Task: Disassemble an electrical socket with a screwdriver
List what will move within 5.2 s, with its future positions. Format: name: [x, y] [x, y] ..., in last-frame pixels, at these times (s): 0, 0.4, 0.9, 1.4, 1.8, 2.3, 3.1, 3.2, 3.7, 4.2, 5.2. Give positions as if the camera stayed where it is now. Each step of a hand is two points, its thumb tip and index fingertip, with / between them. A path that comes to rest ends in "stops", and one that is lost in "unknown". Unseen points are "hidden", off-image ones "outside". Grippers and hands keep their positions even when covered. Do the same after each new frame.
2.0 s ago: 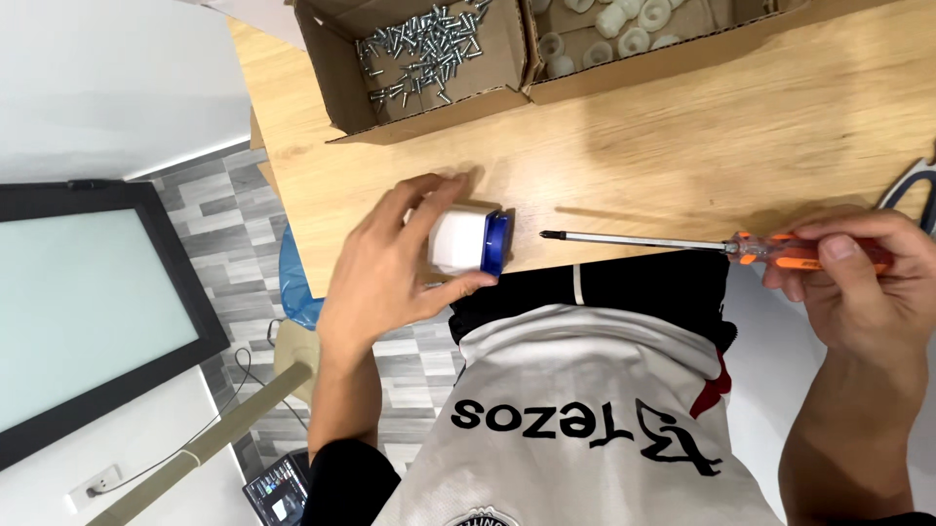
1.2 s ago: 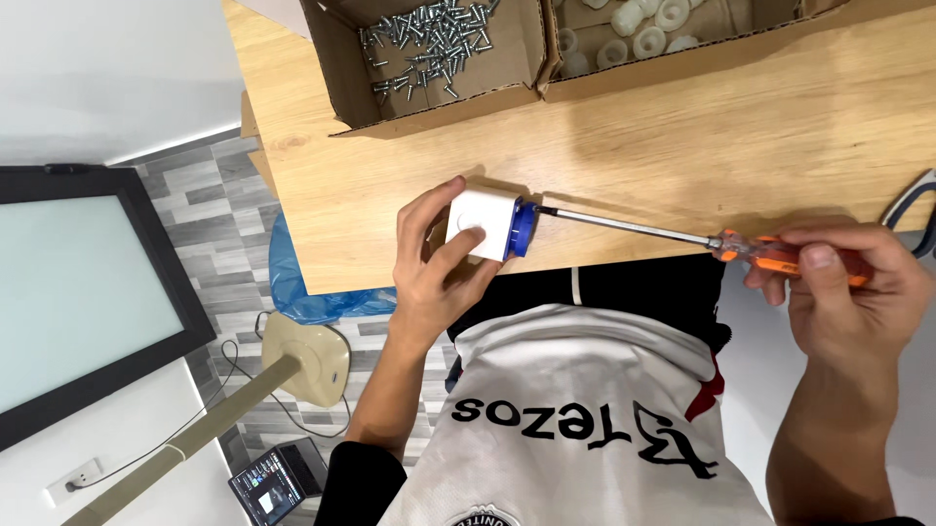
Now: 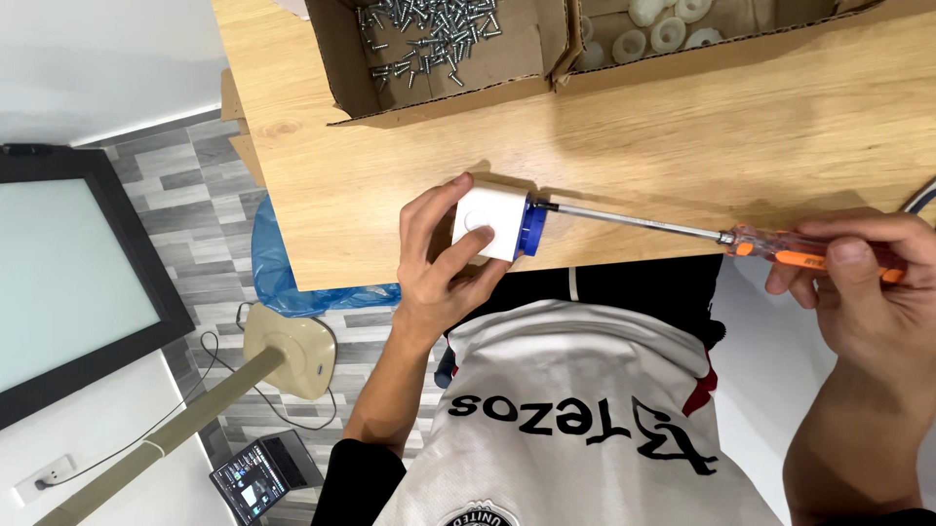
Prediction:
orange-handled screwdriver: [724, 238] [723, 240] [721, 255] [738, 268] [736, 268] [742, 261] [742, 261] [737, 259] [745, 262] [748, 256] [748, 254]
right hand: [844, 242]/[815, 231] [840, 243]/[813, 230] [835, 245]/[771, 266] [805, 314]/[798, 256] [776, 311]/[816, 284] [806, 297]/[820, 307] [803, 299]/[833, 296] [855, 280]/[882, 225] [806, 298]/[833, 311] [845, 279]/[822, 247] [833, 322]/[872, 225]

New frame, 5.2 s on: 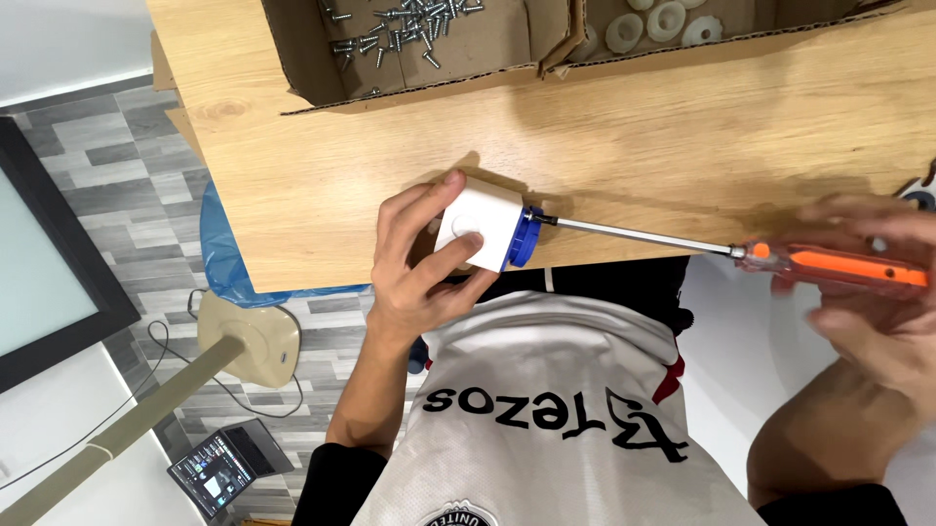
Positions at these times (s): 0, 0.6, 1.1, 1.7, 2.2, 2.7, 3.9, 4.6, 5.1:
orange-handled screwdriver: [736, 251] [738, 251] [741, 254] [741, 254] [737, 250] [719, 239] [710, 247] [678, 229] [676, 162]
white socket housing: [481, 225] [481, 224] [481, 226] [481, 225] [484, 224] [500, 227] [519, 231] [531, 231] [530, 226]
blue socket with flip lid and black back: [524, 238] [523, 238] [525, 240] [525, 239] [528, 238] [537, 231] [553, 233] [565, 234] [564, 239]
small silver screw: [529, 216] [529, 217] [529, 219] [530, 219] [529, 217] [523, 210] [519, 218] [551, 213] [559, 211]
left hand: [503, 252]/[473, 239] [501, 253]/[472, 241] [502, 259]/[473, 243] [504, 256]/[472, 242] [506, 255]/[476, 239] [524, 234]/[529, 213] [532, 230]/[544, 212] [552, 221]/[556, 213] [560, 213]/[559, 210]
right hand: [817, 321]/[861, 226] [794, 315]/[868, 223] [807, 290]/[850, 330] [797, 285]/[837, 313] [786, 292]/[825, 282] [777, 268]/[797, 242] [786, 280]/[814, 271] [773, 251]/[793, 227] [768, 190]/[780, 178]

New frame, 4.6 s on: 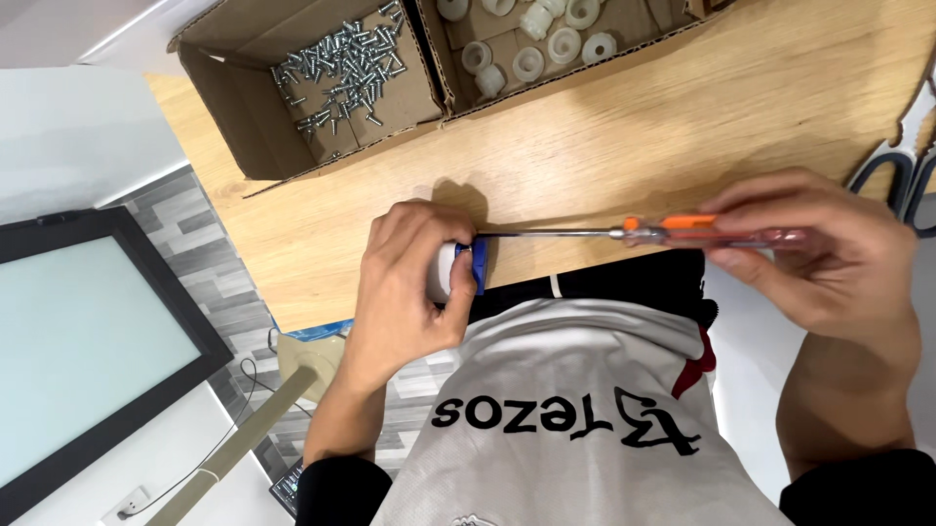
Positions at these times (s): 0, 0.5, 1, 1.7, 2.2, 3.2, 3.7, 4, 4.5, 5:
orange-handled screwdriver: [632, 232] [608, 172] [578, 158] stops
white socket housing: [445, 267] [440, 263] [428, 264] [418, 279] [415, 281] [375, 271] stops
blue socket with flip lid and black back: [478, 264] [475, 270] [465, 267] [462, 278] [453, 282] [502, 250] [533, 268] [533, 271] [572, 267] [607, 297]
black rubber gasket: hidden hidden hidden hidden hidden [501, 251] [511, 282] [510, 287] [534, 317] hidden
left hand: [464, 255]/[468, 247] [465, 249]/[468, 245] [429, 238]/[437, 232] [497, 310]/[453, 249] [482, 319]/[453, 246] [426, 291]/[358, 233] [482, 344]/[469, 332] [469, 343]/[470, 344] [499, 356]/[504, 346] unknown
right hand: [713, 246]/[725, 221] [681, 191]/[685, 179] [481, 265]/[471, 230] [475, 248]/[470, 248] [461, 228]/[453, 225] [523, 291]/[503, 201] [569, 276]/[526, 212] [569, 280]/[525, 215] [609, 284]/[563, 205] [654, 320]/[594, 241]

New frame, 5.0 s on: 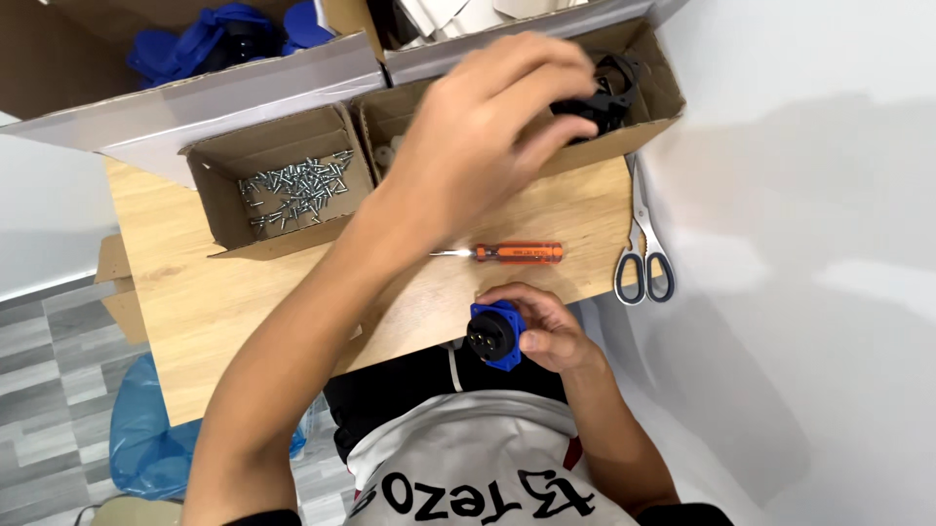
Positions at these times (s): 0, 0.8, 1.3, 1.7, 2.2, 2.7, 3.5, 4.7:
blue socket with flip lid and black back: [494, 335] [487, 339] [455, 346] [456, 348] [457, 353] [457, 354] [439, 350] [424, 377]
left hand: [597, 120]/[586, 87] [488, 402]/[468, 299] [461, 385]/[426, 306] [461, 396]/[428, 308] [462, 390]/[431, 315] [459, 379]/[434, 318] [446, 364]/[434, 333] [380, 399]/[383, 407]
right hand: [524, 342]/[483, 300] [523, 336]/[491, 294] [494, 340]/[448, 310] [488, 341]/[449, 323] [492, 347]/[450, 323] [495, 353]/[450, 319] [463, 366]/[443, 316] [461, 415]/[480, 366]

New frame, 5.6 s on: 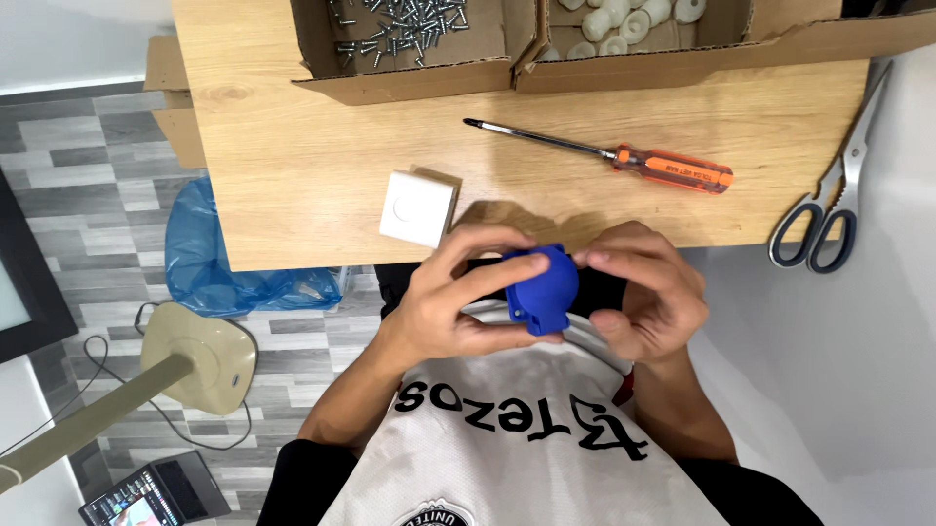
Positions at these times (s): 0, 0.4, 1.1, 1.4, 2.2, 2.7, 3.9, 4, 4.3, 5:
white socket housing: [418, 207] [418, 207] [418, 207] [418, 207] [444, 244] [445, 329] [460, 396] [459, 403] [454, 434] [492, 335]
blue socket with flip lid and black back: [541, 289] [536, 287] [442, 66] hidden hidden hidden hidden hidden hidden hidden
left hand: [554, 332]/[539, 259] [542, 345]/[541, 251] [466, 136]/[399, 21] outside [438, 287]/[407, 191] [431, 393]/[404, 312] [446, 452]/[427, 377] [450, 471]/[423, 393] [444, 519]/[399, 437] [456, 356]/[448, 316]
right hand: [593, 320]/[592, 258] [550, 323]/[576, 268] [540, 254]/[556, 211] [554, 247]/[567, 209] [509, 272]/[517, 233] [477, 350]/[481, 315] [468, 454]/[487, 412] [467, 456]/[485, 415] [456, 465]/[481, 452] [486, 407]/[514, 355]

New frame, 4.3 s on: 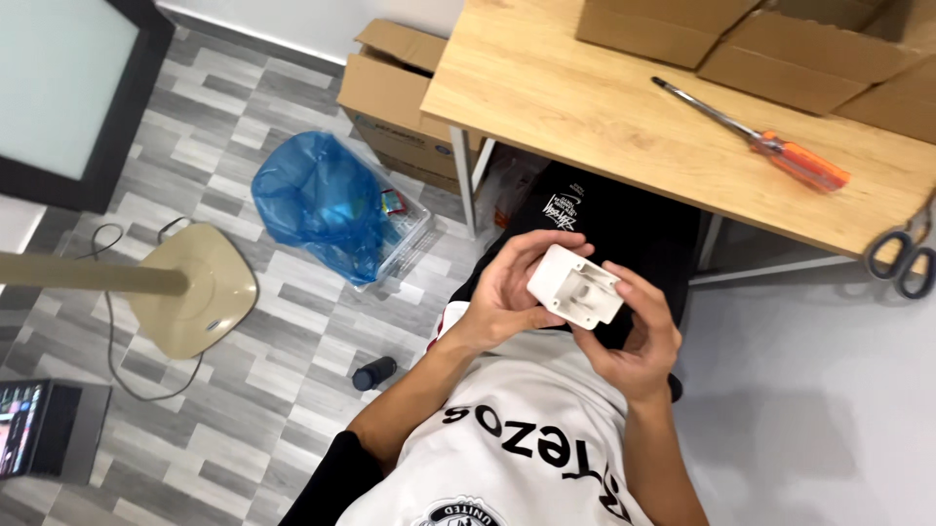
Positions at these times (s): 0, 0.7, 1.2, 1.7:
white socket housing: [576, 288] [631, 234] [700, 179] outside
left hand: [568, 324]/[563, 230] [587, 243]/[594, 208] [626, 227]/[632, 221] [599, 263]/[604, 256]
right hand: [567, 317]/[621, 280] [625, 261]/[677, 211] [682, 214]/[747, 163] outside

